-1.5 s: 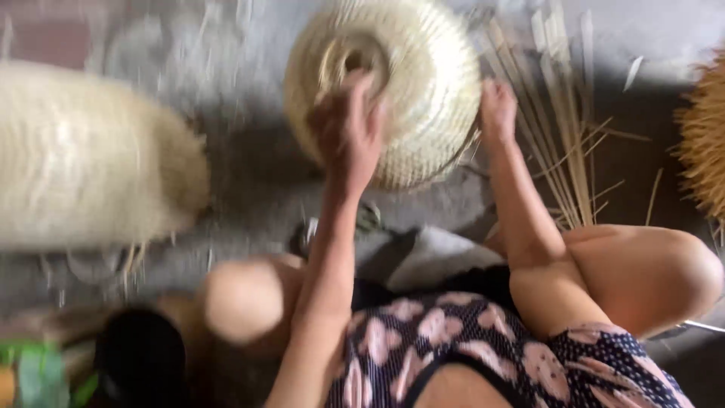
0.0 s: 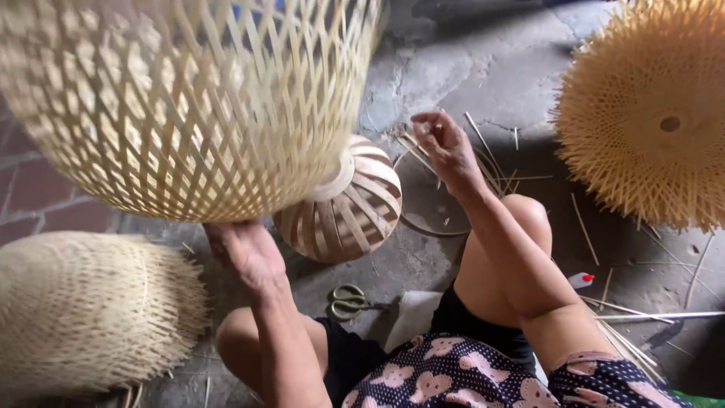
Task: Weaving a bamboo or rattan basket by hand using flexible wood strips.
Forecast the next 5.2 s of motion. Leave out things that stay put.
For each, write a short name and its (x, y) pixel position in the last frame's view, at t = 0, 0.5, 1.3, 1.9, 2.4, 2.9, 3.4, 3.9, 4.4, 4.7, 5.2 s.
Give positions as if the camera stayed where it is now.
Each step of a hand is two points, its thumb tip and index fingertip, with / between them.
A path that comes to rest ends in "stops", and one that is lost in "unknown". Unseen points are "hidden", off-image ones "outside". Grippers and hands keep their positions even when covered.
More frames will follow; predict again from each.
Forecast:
dome-shaped woven bamboo basket: (193, 96) (201, 119) (221, 106) (215, 87) (195, 99) (174, 106) (155, 107) (170, 116) (208, 103) (195, 97) (185, 100)
short thin bamboo strip: hidden (373, 125) hidden hidden hidden hidden hidden (437, 167) stops
left hand: (220, 221)/(200, 194) (236, 210)/(229, 185) (279, 196)/(283, 183) (295, 199)/(279, 179) (266, 214)/(247, 188) (264, 206)/(264, 180) (257, 199)/(264, 183) (286, 198)/(297, 194) (299, 196)/(300, 193) (270, 206)/(282, 198) (274, 207)/(286, 190)
right hand: (418, 127)/(412, 122) (401, 131)/(394, 133) (382, 157)/(383, 153) (380, 164)/(376, 159) (385, 169)/(386, 165) (380, 174)/(382, 167) (383, 171)/(381, 165) (379, 180)/(378, 172) (375, 174)/(376, 168) (379, 173)/(378, 168) (376, 178)/(376, 173)

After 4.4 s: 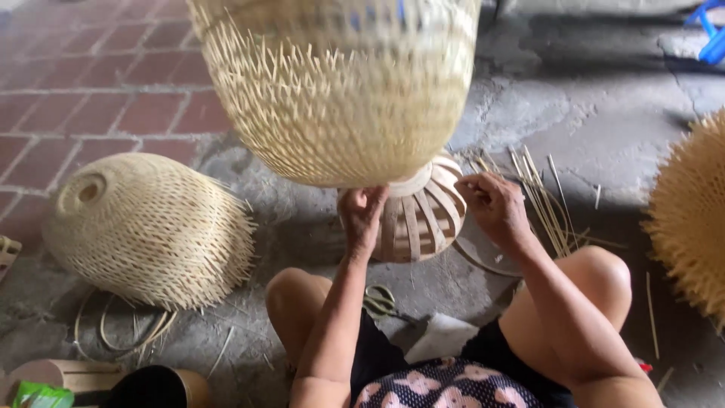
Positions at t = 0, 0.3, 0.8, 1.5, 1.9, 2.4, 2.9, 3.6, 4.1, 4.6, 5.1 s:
dome-shaped woven bamboo basket: (338, 82) (331, 73) (324, 73) (362, 93) (350, 94) (362, 95) (326, 83) (352, 86) (384, 86) (394, 94) (428, 81)
short thin bamboo strip: (520, 197) (519, 197) (517, 197) (500, 190) (496, 193) (512, 157) (507, 168) (509, 170) (508, 164) (541, 155) (581, 150)
left hand: (383, 184)/(381, 184) (356, 184)/(365, 182) (360, 186)/(371, 176) (385, 185)/(388, 187) (393, 186)/(392, 181) (395, 193)/(388, 196) (372, 183)/(381, 175) (387, 190)/(390, 186) (404, 196)/(399, 186) (408, 201)/(399, 186) (408, 209)/(398, 194)
right hand: (459, 186)/(461, 181) (461, 187)/(461, 182) (457, 191)/(458, 186) (438, 200)/(445, 165) (433, 205)/(439, 167) (440, 179)/(446, 152) (436, 181)/(443, 154) (439, 182)/(445, 156) (432, 182)/(444, 148) (468, 163)/(477, 140) (474, 156)/(487, 143)

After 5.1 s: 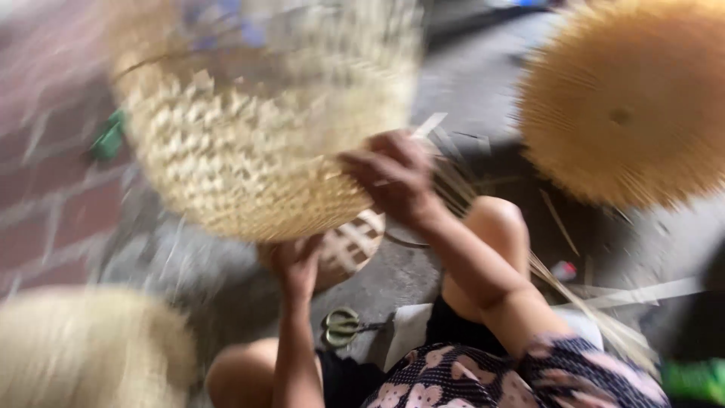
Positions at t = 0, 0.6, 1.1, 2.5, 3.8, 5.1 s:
dome-shaped woven bamboo basket: (272, 113) (295, 117) (304, 126) (269, 143) (260, 144) (197, 176)
short thin bamboo strip: (425, 128) (441, 123) (442, 129) hidden hidden (383, 171)
left hand: (323, 232)/(308, 222) (326, 235)/(297, 220) (342, 235)/(322, 220) (330, 235)/(312, 225) (318, 233)/(298, 230) (296, 231)/(294, 229)
right hand: (340, 171)/(344, 155) (357, 168)/(367, 163) (355, 166)/(360, 160) (368, 200)/(359, 156) (344, 193)/(344, 176) (334, 197)/(338, 190)

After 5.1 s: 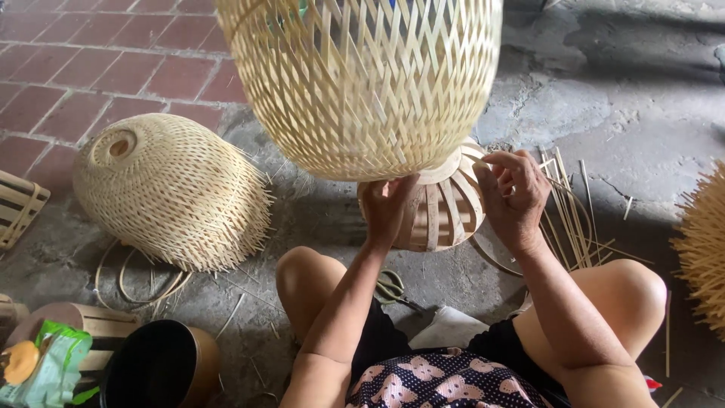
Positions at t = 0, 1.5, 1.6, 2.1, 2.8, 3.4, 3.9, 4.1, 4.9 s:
dome-shaped woven bamboo basket: (365, 82) (459, 100) (457, 99) (462, 100) (473, 102) (476, 105) (475, 105) (479, 99) (483, 101)
short thin bamboo strip: (544, 165) (610, 135) (608, 134) (623, 138) (622, 139) (632, 139) (626, 139) (631, 140) (635, 142)
left hand: (412, 175)/(408, 174) (437, 211)/(435, 199) (437, 211)/(436, 200) (433, 213)/(427, 201) (439, 213)/(437, 201) stops
right hand: (477, 164)/(487, 159) (516, 139)/(519, 139) (514, 138)/(523, 140) (493, 147)/(503, 143) (514, 147)/(523, 150) (512, 145)/(518, 150) (524, 147)/(529, 152) (552, 147)/(550, 146) (524, 149)/(531, 154)

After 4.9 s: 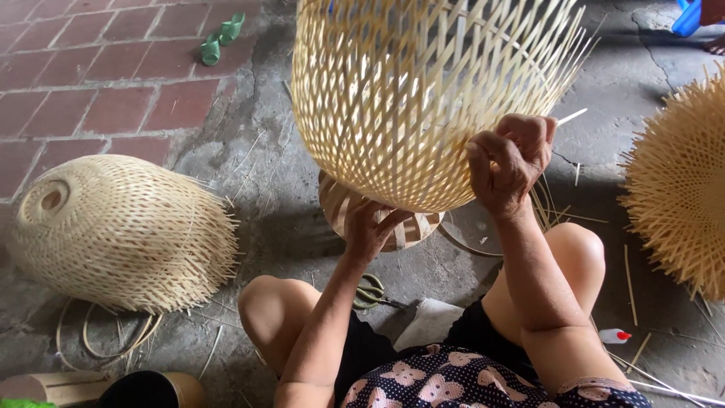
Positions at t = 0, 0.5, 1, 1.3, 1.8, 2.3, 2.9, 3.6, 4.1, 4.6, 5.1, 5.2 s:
dome-shaped woven bamboo basket: (425, 96) (369, 87) (386, 84) (387, 82) (377, 84) (376, 86) (253, 136) (99, 245) (115, 251) (118, 265) (135, 257) (136, 252)
short thin bamboo strip: (569, 118) (528, 133) (532, 138) (528, 135) (518, 138) (508, 141) hidden hidden hidden hidden (505, 200) (525, 198)
left hand: (408, 213)/(401, 204) (394, 197)/(384, 189) (389, 198)/(391, 189) (385, 197)/(394, 203) (389, 196)/(388, 195) (395, 199)/(384, 195) (167, 200)/(153, 186) (95, 228)/(89, 232) (128, 221)/(120, 233) (98, 199)/(88, 219) (90, 203)/(88, 226) (87, 213)/(73, 214)
right hand: (469, 139)/(477, 143) (433, 168)/(444, 149) (436, 156)/(447, 142) (438, 153)/(456, 143) (454, 144)/(458, 142) (422, 167)/(426, 143) (460, 172)/(452, 160) (455, 214)/(452, 210) (447, 212)/(451, 211) (454, 223)/(448, 217) (451, 225)/(445, 215) (462, 226)/(456, 214)

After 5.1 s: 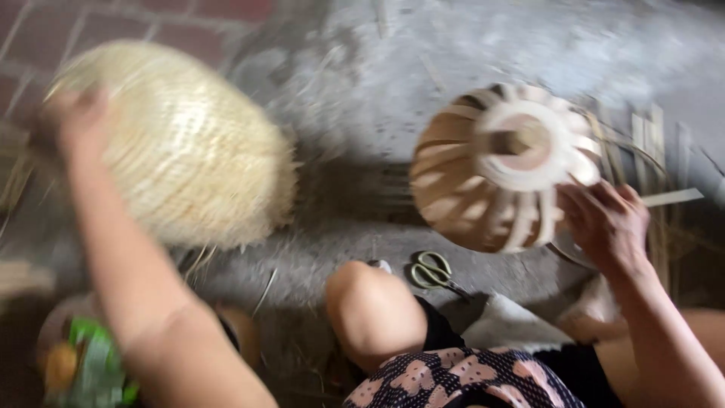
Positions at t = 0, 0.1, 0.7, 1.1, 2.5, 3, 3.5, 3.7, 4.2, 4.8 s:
flat round woven bamboo piece with spiky edge: outside outside outside outside outside outside (553, 119) (520, 132) (497, 139) (506, 151)
short thin bamboo strip: (668, 198) (710, 208) hidden hidden hidden hidden hidden hidden hidden hidden
left hand: (104, 85)/(108, 114) (103, 96)/(87, 93) (327, 210)/(330, 181) (329, 238)/(327, 209) outside outside/(706, 114) (553, 139)/(534, 117) (517, 143)/(507, 125) (498, 140)/(481, 95) (490, 148)/(471, 110)
right hand: (564, 204)/(561, 190) (584, 213)/(583, 197) outside outside unknown

